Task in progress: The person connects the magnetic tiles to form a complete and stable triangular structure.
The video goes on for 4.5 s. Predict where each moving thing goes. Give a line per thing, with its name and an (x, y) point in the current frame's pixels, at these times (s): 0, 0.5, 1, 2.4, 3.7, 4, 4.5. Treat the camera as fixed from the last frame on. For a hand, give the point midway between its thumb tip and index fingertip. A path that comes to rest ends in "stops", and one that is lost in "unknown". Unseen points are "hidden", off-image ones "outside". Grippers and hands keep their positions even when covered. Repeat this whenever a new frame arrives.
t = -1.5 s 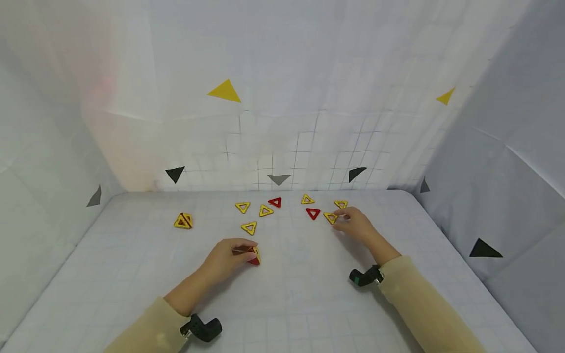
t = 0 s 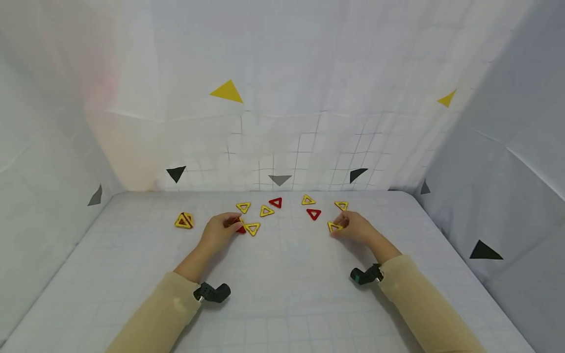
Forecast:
yellow and red triangular magnetic tile: (335, 227) (334, 230) (333, 230) (334, 231) (318, 251) (312, 253) (304, 260)
yellow and red triangular magnetic tile: (252, 228) (253, 229) (254, 229) (255, 229) (263, 245) (264, 252) (272, 266)
left hand: (247, 220) (248, 219) (248, 218) (265, 228) (270, 246) (272, 253) (278, 267)
right hand: (339, 230) (338, 233) (338, 234) (338, 234) (323, 253) (317, 255) (308, 261)

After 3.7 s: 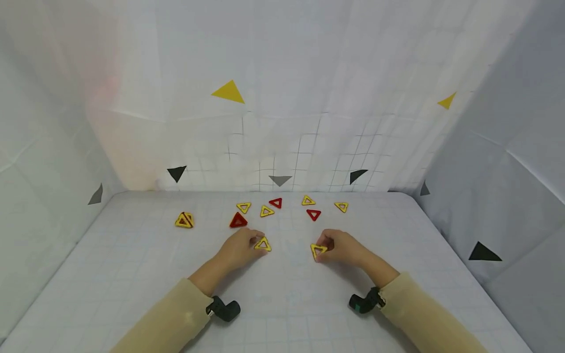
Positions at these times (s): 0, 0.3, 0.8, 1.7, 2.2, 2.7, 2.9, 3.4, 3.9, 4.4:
yellow and red triangular magnetic tile: (318, 251) (312, 253) (303, 260) (292, 266) stops
yellow and red triangular magnetic tile: (263, 245) (264, 252) (272, 266) (278, 267) stops
left hand: (270, 246) (272, 253) (278, 267) (283, 271) (284, 271) (284, 271) (283, 270) (259, 234) (242, 203) (250, 203)
right hand: (323, 253) (317, 255) (307, 262) (297, 268) stops

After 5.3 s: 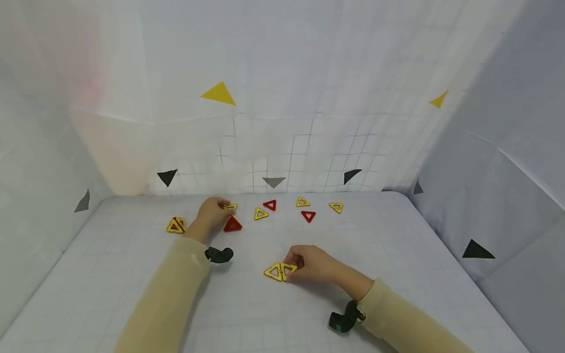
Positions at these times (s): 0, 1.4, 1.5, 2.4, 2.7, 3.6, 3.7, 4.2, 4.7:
yellow and red triangular magnetic tile: (231, 209) (216, 206) (216, 209) (238, 260) (243, 269) (248, 277) (248, 278) (258, 274) (260, 274)
left hand: (239, 209) (224, 207) (225, 209) (247, 263) (252, 271) (253, 280) (254, 281) (261, 275) (267, 274)

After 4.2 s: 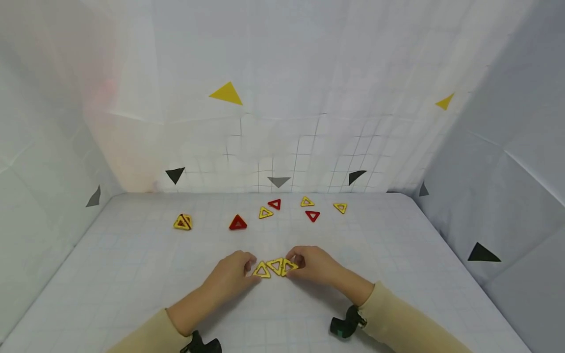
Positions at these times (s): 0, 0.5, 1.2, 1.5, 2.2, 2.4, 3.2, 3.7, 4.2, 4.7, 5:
yellow and red triangular magnetic tile: (290, 266) (288, 265) (286, 266) (286, 266) (286, 267) (285, 265) (282, 265) (279, 264) stops
left hand: (265, 272) (271, 271) (271, 272) (272, 271) (271, 269) (273, 267) (273, 263) (274, 260) stops
right hand: (292, 269) (291, 269) (290, 270) (290, 269) (290, 269) (290, 268) (286, 268) (284, 267) (282, 264) stops

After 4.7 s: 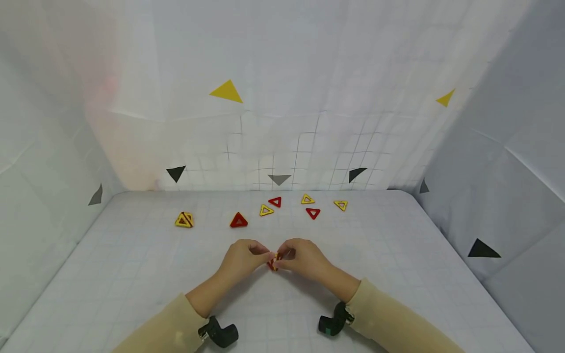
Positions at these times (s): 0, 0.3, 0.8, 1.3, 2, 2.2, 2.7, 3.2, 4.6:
red triangular magnetic tile: (313, 213) (313, 213) (313, 213) (313, 213) (313, 213) (313, 213) (313, 213) (313, 211) (301, 254)
right hand: (282, 262) (280, 262) (282, 261) (287, 261) (290, 257) (298, 247) (316, 221) (318, 213) (309, 255)

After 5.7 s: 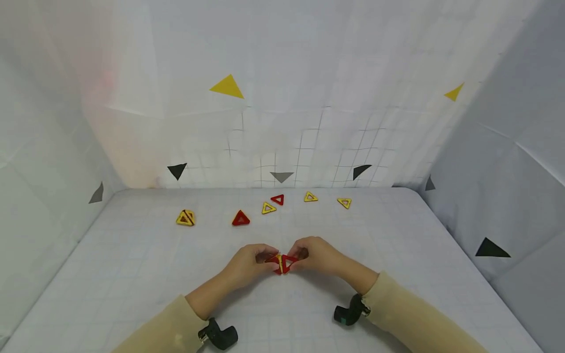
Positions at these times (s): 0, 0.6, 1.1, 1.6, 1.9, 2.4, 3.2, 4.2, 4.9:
yellow and red triangular magnetic tile: (276, 265) (277, 265) (276, 264) (276, 265) (276, 265) (276, 263) (276, 263) (277, 263) (284, 254)
right hand: (296, 265) (296, 265) (295, 264) (294, 264) (291, 262) (287, 262) (286, 261) (287, 262) (294, 253)

